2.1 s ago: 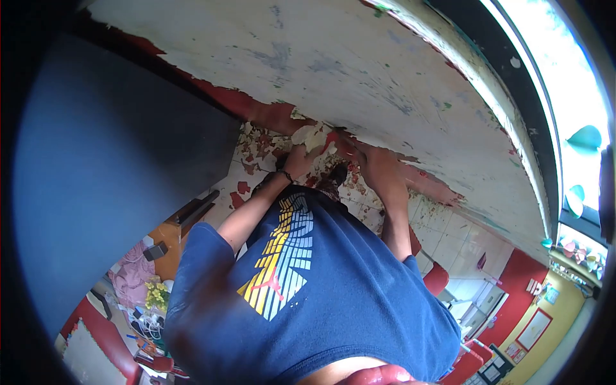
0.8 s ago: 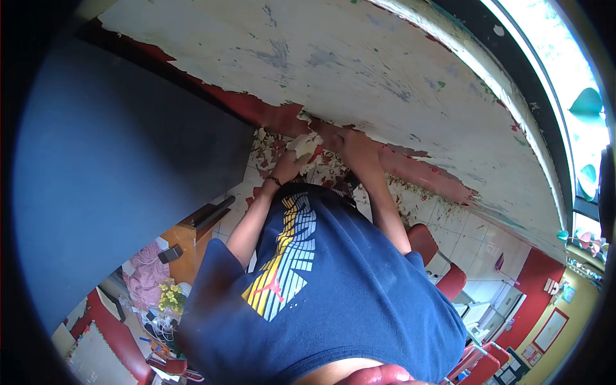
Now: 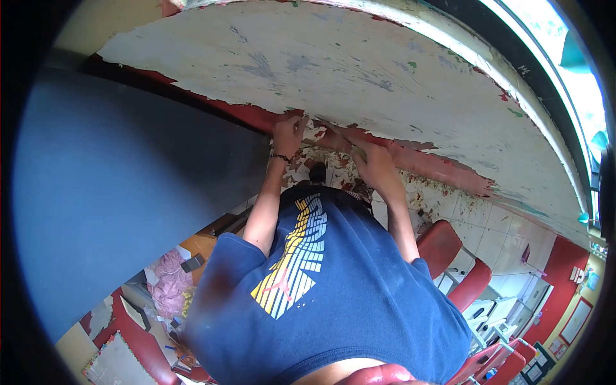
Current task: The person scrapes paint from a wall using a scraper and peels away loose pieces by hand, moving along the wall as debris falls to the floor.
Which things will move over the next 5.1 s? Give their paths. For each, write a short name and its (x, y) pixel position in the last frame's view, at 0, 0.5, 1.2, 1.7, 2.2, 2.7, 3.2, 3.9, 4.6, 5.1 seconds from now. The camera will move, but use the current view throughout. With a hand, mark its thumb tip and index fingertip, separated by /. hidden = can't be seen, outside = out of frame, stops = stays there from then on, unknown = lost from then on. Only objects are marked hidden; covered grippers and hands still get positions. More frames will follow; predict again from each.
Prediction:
metal paint scraper: (342, 138) (324, 136) (332, 135) (343, 136) (336, 133) (333, 132) (340, 134) (348, 129) (399, 161) (389, 152)
left hand: (307, 121)/(300, 121) (294, 137)/(289, 136) (305, 119)/(309, 121) (304, 116)/(308, 117) (306, 119)/(309, 124) (310, 121)/(311, 123) (315, 125)/(318, 128) (332, 149)/(335, 150) (352, 141)/(356, 135) (371, 138)/(386, 145)
right hand: (357, 153)/(355, 139) (334, 146)/(331, 136) (346, 146)/(345, 135) (358, 152)/(356, 138) (350, 145)/(347, 133) (343, 143)/(342, 133) (352, 147)/(351, 133) (358, 137)/(359, 129) (400, 166)/(401, 154) (397, 175)/(394, 162)

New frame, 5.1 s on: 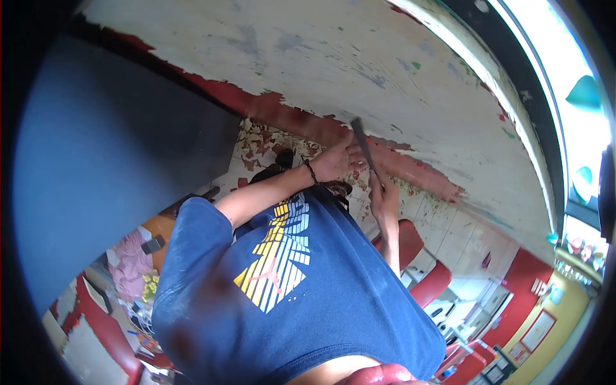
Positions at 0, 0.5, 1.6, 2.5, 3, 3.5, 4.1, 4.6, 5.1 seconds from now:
metal paint scraper: (366, 149) (362, 140) (348, 139) (353, 142) (344, 138) (346, 136) (347, 136) (340, 132) (350, 134)
left hand: (349, 132)/(363, 142) (350, 129)/(370, 138) (336, 124)/(353, 128) (338, 126)/(350, 131) (332, 125)/(346, 125) (333, 125)/(347, 128) (331, 123)/(345, 123) (330, 122)/(349, 125) (335, 122)/(352, 128)
right hand: (371, 173)/(370, 159) (377, 168)/(375, 155) (357, 168)/(353, 147) (358, 166)/(355, 149) (355, 165)/(351, 151) (356, 164)/(352, 148) (358, 161)/(352, 145) (355, 159)/(351, 141) (360, 162)/(354, 146)

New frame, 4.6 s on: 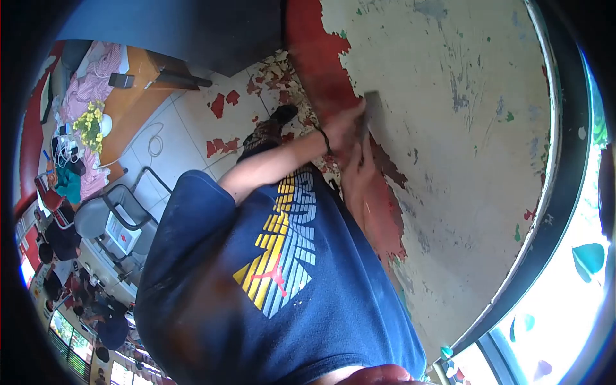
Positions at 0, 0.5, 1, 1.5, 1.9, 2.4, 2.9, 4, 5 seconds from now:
metal paint scraper: (367, 119) (373, 129) (370, 128) (368, 130) (366, 126) (372, 135) (365, 119) (362, 125) (368, 125)
right hand: (361, 150)/(369, 134) (361, 156)/(367, 140) (360, 157)/(367, 142) (355, 156)/(363, 141) (355, 154)/(359, 140) (360, 157)/(368, 143) (355, 149)/(363, 136) stops

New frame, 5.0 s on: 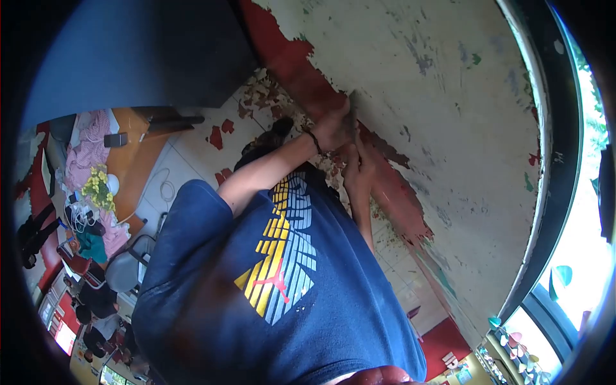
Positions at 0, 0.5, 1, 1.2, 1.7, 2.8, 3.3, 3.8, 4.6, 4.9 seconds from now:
metal paint scraper: (353, 117) (345, 104) (343, 84) (348, 87) (355, 94) (350, 83) (343, 83) (347, 86) (356, 99) (356, 78)
left hand: (344, 96)/(351, 107) (336, 85)/(343, 96) (337, 68)/(346, 81) (344, 68)/(353, 83) (347, 69)/(355, 85) (344, 64)/(354, 77) (341, 64)/(350, 81) (342, 65)/(351, 78) (341, 73)/(352, 84) (344, 55)/(363, 63)
right hand: (349, 142)/(350, 128) (344, 131)/(346, 114) (344, 119)/(348, 101) (349, 123)/(351, 109) (351, 120)/(357, 102) (348, 117)/(351, 102) (346, 121)/(351, 102) (345, 121)/(348, 103) (347, 130)/(348, 113) (360, 126)/(360, 103)

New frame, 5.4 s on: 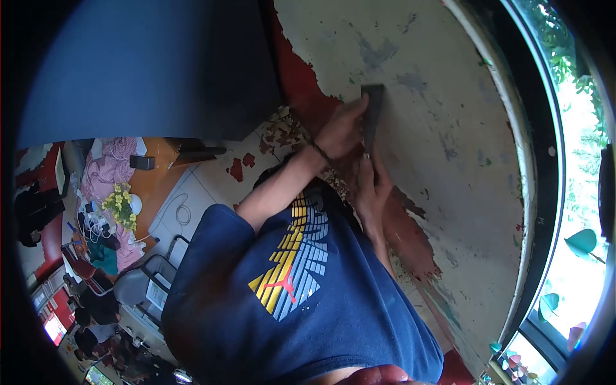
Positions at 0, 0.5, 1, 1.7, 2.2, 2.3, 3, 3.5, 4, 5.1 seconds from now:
metal paint scraper: (371, 119) (378, 140) (384, 144) (379, 141) (379, 140) (383, 144) (384, 142) (389, 144) (388, 146) (403, 174)
left hand: (365, 98)/(379, 106) (369, 112)/(381, 122) (382, 123)/(391, 133) (379, 119)/(389, 129) (378, 119)/(388, 129) (379, 118)/(388, 127) (380, 120)/(390, 130) (386, 120)/(394, 131) (386, 122)/(393, 132) (404, 150)/(407, 161)
right hand: (367, 164)/(371, 144) (366, 174)/(372, 155) (370, 180)/(378, 163) (372, 178)/(377, 160) (371, 175)/(376, 157) (373, 176)/(377, 158) (374, 174)/(377, 158) (379, 174)/(381, 158) (380, 175)/(383, 158) (394, 198)/(395, 181)

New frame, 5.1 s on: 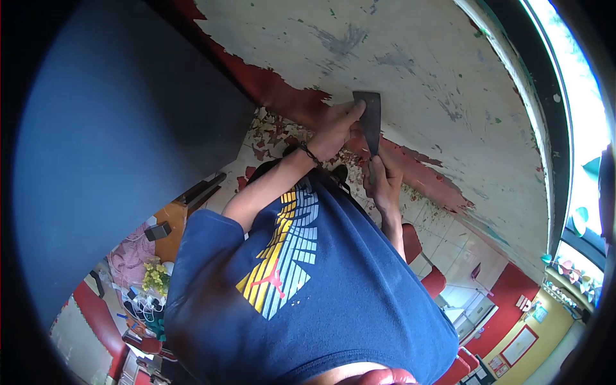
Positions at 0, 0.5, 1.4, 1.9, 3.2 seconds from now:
metal paint scraper: (372, 125) (359, 111) (354, 107) (347, 110) (330, 107)
left hand: (359, 102)/(370, 110) (345, 86)/(359, 94) (339, 83)/(350, 92) (329, 86)/(339, 94) (320, 88)/(332, 93)
right hand: (375, 154)/(369, 136) (364, 143)/(357, 126) (361, 142)/(352, 123) (351, 140)/(343, 124) (340, 140)/(336, 124)

